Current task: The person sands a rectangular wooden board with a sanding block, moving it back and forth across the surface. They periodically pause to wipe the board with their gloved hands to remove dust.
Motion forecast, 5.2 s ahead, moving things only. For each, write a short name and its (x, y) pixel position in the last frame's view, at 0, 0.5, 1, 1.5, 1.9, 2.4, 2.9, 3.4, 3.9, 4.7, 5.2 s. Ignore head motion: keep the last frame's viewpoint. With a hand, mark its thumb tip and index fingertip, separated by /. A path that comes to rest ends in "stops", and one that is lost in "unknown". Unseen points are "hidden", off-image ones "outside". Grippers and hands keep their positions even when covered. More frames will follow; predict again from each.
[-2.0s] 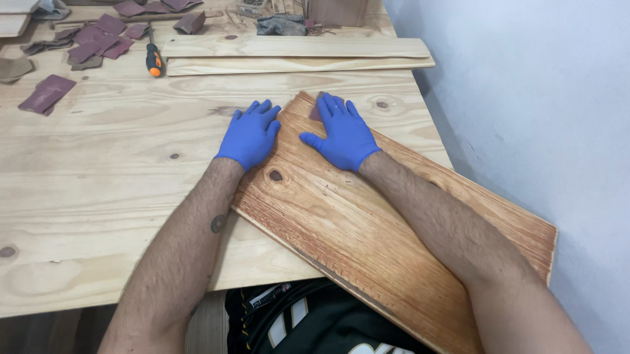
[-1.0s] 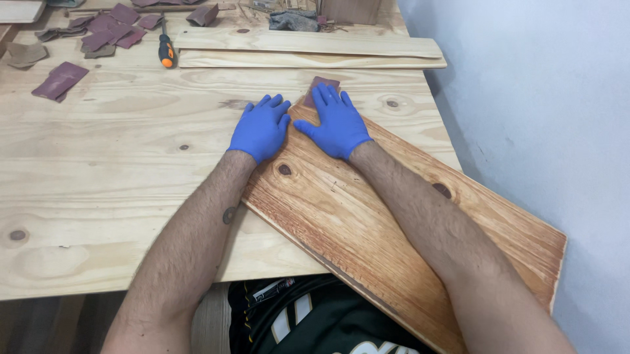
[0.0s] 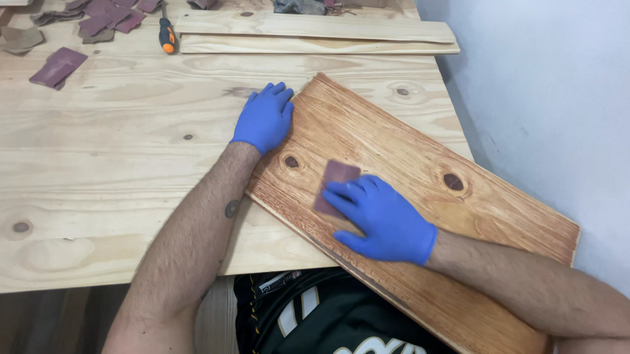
maroon sandpaper piece: (338, 188) (346, 216) (375, 185) (404, 167) (452, 155) (451, 148) (436, 142) (404, 137) (372, 114) (340, 151) hidden
right hand: (333, 232)/(323, 189) (368, 295)/(335, 213) (368, 254)/(363, 185) (386, 232)/(386, 171) (408, 219)/(410, 167) (403, 209)/(407, 155) (390, 204)/(394, 151) (372, 193)/(371, 147) (352, 162)/(344, 123) (332, 217)/(326, 154) (379, 133)/(376, 105)

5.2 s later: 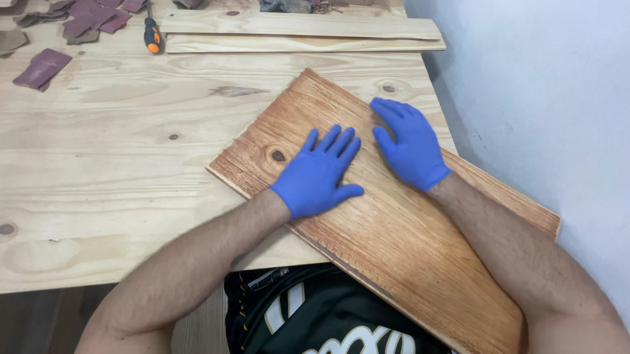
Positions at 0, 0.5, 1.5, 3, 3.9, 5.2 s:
left hand: (363, 182)/(359, 139) (370, 200)/(366, 147) (329, 223)/(324, 163) (377, 136)/(355, 96) (379, 147)/(383, 110) (363, 114)/(347, 80)
right hand: (367, 137)/(364, 109) (379, 130)/(388, 106) (380, 128)/(389, 107) (408, 117)/(401, 98) (413, 106)/(439, 90) (412, 109)/(437, 93)

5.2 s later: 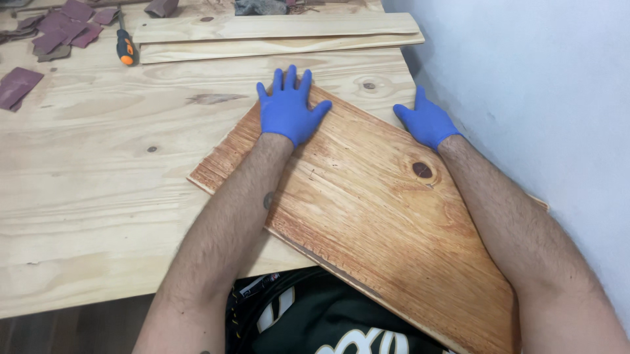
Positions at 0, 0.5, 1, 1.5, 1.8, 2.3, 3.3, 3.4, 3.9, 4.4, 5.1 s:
maroon sandpaper piece: hidden hidden hidden hidden hidden (285, 200) (367, 234) (370, 221) (363, 176) (359, 174) (340, 143)
left hand: (341, 114)/(323, 80) (397, 232)/(414, 185) (371, 278)/(386, 212) (355, 251)/(360, 190) (329, 235)/(334, 180) (295, 241)/(287, 177) (357, 270)/(372, 207) (363, 260)/(382, 202) (360, 199)/(371, 152) (357, 196)/(364, 147) (344, 174)/(352, 137)

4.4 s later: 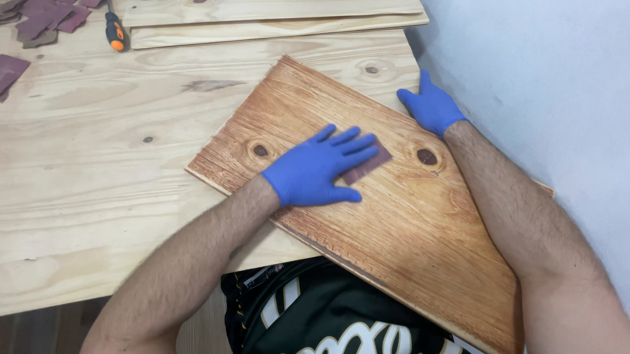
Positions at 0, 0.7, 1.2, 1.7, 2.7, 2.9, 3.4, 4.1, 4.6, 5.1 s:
maroon sandpaper piece: (362, 160) (342, 128) (333, 107) (317, 135) (345, 92) (312, 71) (337, 96) (299, 86) (318, 83) (344, 116)
left hand: (360, 183)/(366, 132) (346, 161)/(355, 123) (334, 135)/(331, 100) (294, 98)/(273, 69) (281, 88)/(255, 70) (281, 88)/(253, 69) (279, 88)/(254, 72) (272, 89)/(256, 73) stops
right hand: (395, 89)/(420, 70) (394, 91)/(420, 70) (327, 153)/(323, 106) (317, 198)/(315, 140) (328, 135)/(338, 90) (298, 112)/(307, 65) (327, 143)/(332, 95) (295, 130)/(295, 83) (310, 125)/(312, 83) (341, 163)/(337, 115)

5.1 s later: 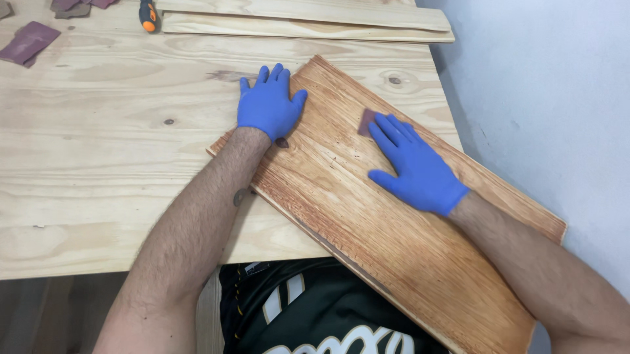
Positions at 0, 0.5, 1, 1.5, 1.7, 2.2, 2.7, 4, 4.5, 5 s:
maroon sandpaper piece: (374, 125) (332, 69) (383, 133) (309, 73) (347, 114) (321, 67) (379, 129) (318, 89) (348, 82) (346, 134)
right hand: (364, 171)/(366, 123) (312, 97)/(326, 60) (365, 179)/(373, 132) (302, 109)/(308, 73) (338, 157)/(341, 115) (309, 102)/(318, 67) (359, 172)/(368, 129) (310, 135)/(318, 93) (326, 121)/(342, 84) (339, 186)/(340, 137)

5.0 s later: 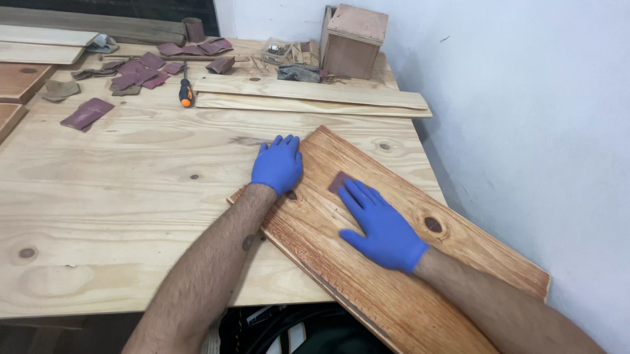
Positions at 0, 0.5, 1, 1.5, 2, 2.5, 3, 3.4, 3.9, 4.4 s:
stained rectangular wooden board: (387, 251) (390, 250) (389, 248) (391, 248) (392, 247) (393, 247) (392, 247) (392, 247) (391, 248) (367, 243)
maroon sandpaper piece: (343, 185) (328, 133) (362, 169) (356, 174) (314, 243) (310, 253) (331, 200) (375, 170) (382, 168) (321, 157)
left hand: (298, 152)/(298, 138) (299, 152)/(298, 138) (299, 150)/(299, 137) (303, 152)/(301, 138) (306, 152)/(302, 135) (305, 153)/(301, 134) (305, 151)/(301, 134) (313, 161)/(303, 136) (377, 256)/(371, 197) (335, 309)/(352, 248)
right hand: (338, 230)/(338, 187) (310, 159)/(324, 130) (355, 223)/(355, 179) (355, 226)/(348, 185) (345, 291)/(311, 241) (329, 289)/(308, 249) (334, 256)/(325, 202) (356, 208)/(355, 170) (369, 196)/(374, 161) (312, 180)/(305, 149)

